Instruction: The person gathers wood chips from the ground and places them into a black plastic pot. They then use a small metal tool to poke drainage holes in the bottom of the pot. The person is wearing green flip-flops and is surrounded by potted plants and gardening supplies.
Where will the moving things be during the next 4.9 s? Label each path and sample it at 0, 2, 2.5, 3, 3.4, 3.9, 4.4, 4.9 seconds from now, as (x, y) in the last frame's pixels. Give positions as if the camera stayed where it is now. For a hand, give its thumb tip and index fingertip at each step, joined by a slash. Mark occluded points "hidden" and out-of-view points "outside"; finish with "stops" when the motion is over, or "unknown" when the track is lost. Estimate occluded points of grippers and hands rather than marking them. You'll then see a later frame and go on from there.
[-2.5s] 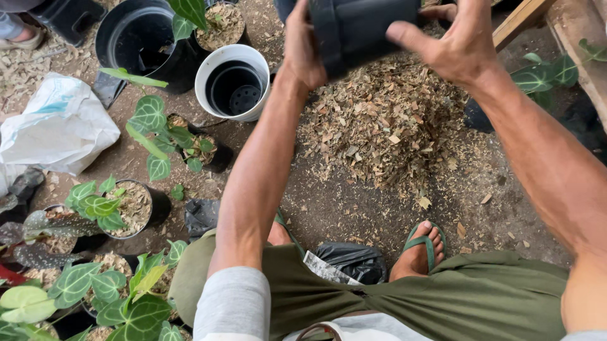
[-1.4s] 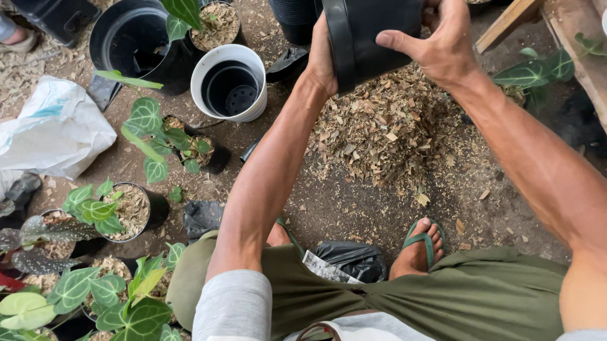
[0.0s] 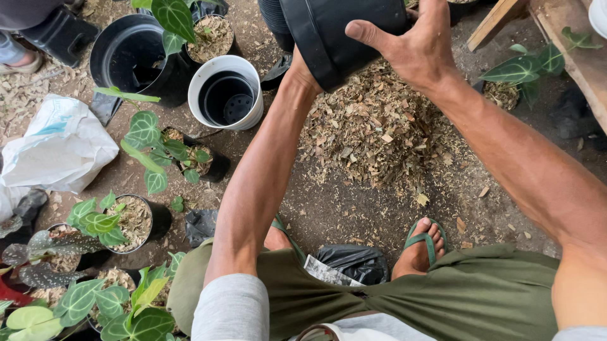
black plastic pot: (343, 34) (361, 36) (367, 28) (359, 33) (354, 38) (352, 29) (354, 28) (348, 30)
left hand: (332, 18)/(348, 23) outside outside outside outside outside (378, 35)/(379, 27) (353, 36)/(355, 39)
right hand: (357, 39)/outside outside/(409, 5) outside unknown

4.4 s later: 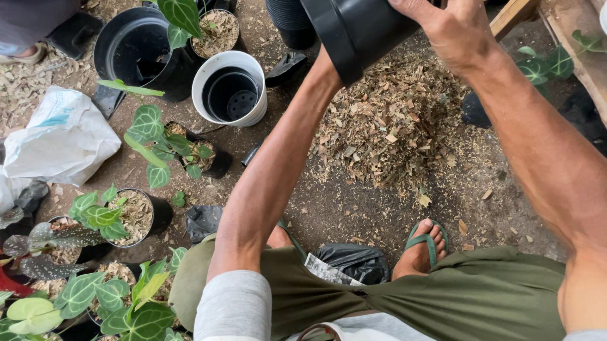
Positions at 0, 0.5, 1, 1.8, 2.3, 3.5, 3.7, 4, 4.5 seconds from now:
black plastic pot: (362, 28) (356, 31) (346, 37) (355, 35) (344, 36) (338, 39) (341, 37) stops
left hand: (386, 36)/(387, 28) (361, 37)/(363, 40) (377, 38)/(380, 42) (377, 36)/(378, 37) (364, 32)/(366, 32) (356, 28)/(362, 24) (352, 30)/(359, 25) (342, 33)/(350, 28) (332, 27)/(342, 27)
right hand: (397, 6)/(394, 3) (393, 13)/(399, 7) (381, 55)/(405, 9) (387, 44)/(405, 23) (375, 38)/(394, 12) unknown

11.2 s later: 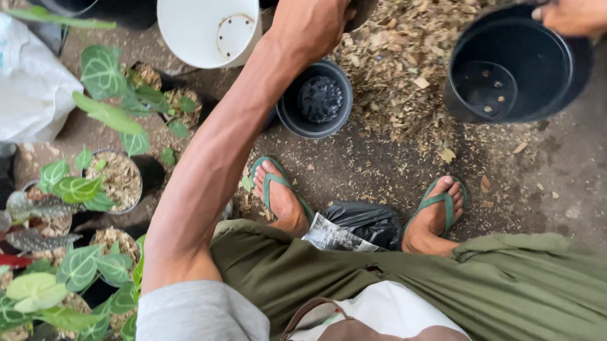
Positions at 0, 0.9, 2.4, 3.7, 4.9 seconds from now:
black plastic pot: (514, 66) (542, 99) stops
black plastic pot: hidden outside outside outside (284, 7)
small metal tool: hidden hidden hidden outside (358, 87)
right hand: (503, 41)/(496, 21) outside outside outside (351, 91)/(352, 84)

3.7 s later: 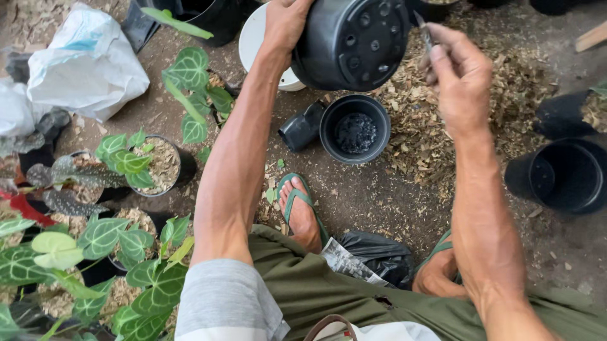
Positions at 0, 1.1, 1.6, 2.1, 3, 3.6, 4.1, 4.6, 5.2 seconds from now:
black plastic pot: (353, 40) (344, 60) (352, 64) (351, 66) (371, 54) (386, 47) (388, 48) (395, 45) (400, 49)
small black pot with charcoal bits: (355, 129) (360, 135) (372, 162) (386, 151) (399, 120) stops
small metal tool: (425, 36) (392, 136) (401, 150) (421, 152) (457, 82) (465, 66) (463, 71) (455, 67) (456, 82)
left hand: outside/(315, 8) (319, 11)/(311, 21) (320, 18)/(312, 28) (322, 21)/(315, 31) (346, 3)/(341, 14) outside outside/(362, 1) outside/(375, 2) outside
right hand: (429, 49)/(425, 27) (386, 138)/(387, 133) (400, 158)/(398, 161) (416, 152)/(419, 152) (459, 85)/(460, 78) (459, 62)/(465, 44) (454, 66)/(456, 54) (451, 69)/(454, 59) (449, 77)/(447, 66)

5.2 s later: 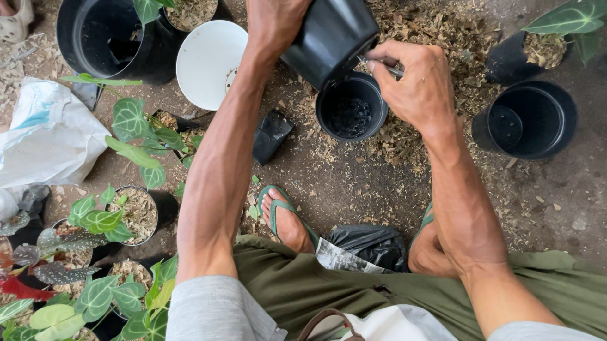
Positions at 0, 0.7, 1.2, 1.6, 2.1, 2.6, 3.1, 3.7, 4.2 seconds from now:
black plastic pot: (330, 40) (335, 42) (334, 45) (334, 48) (334, 47) (331, 47) (331, 51) (329, 51) (317, 48)
small metal tool: (381, 64) (375, 65) (380, 69) (371, 68) (379, 74) (368, 71) (369, 67) (366, 70) (364, 69)
left hand: outside outside outside/(301, 3) outside outside/(298, 1) outside/(298, 3) (316, 0)/(299, 4) (321, 7)/(301, 6) (296, 1)/(278, 8)
right hand: (373, 61)/(368, 51) (375, 66)/(369, 59) (372, 66)/(369, 61) (368, 72)/(365, 66) (367, 67)/(367, 64) (361, 72)/(361, 73) (359, 72)/(361, 75) (359, 69)/(361, 71) (359, 68)/(362, 66)

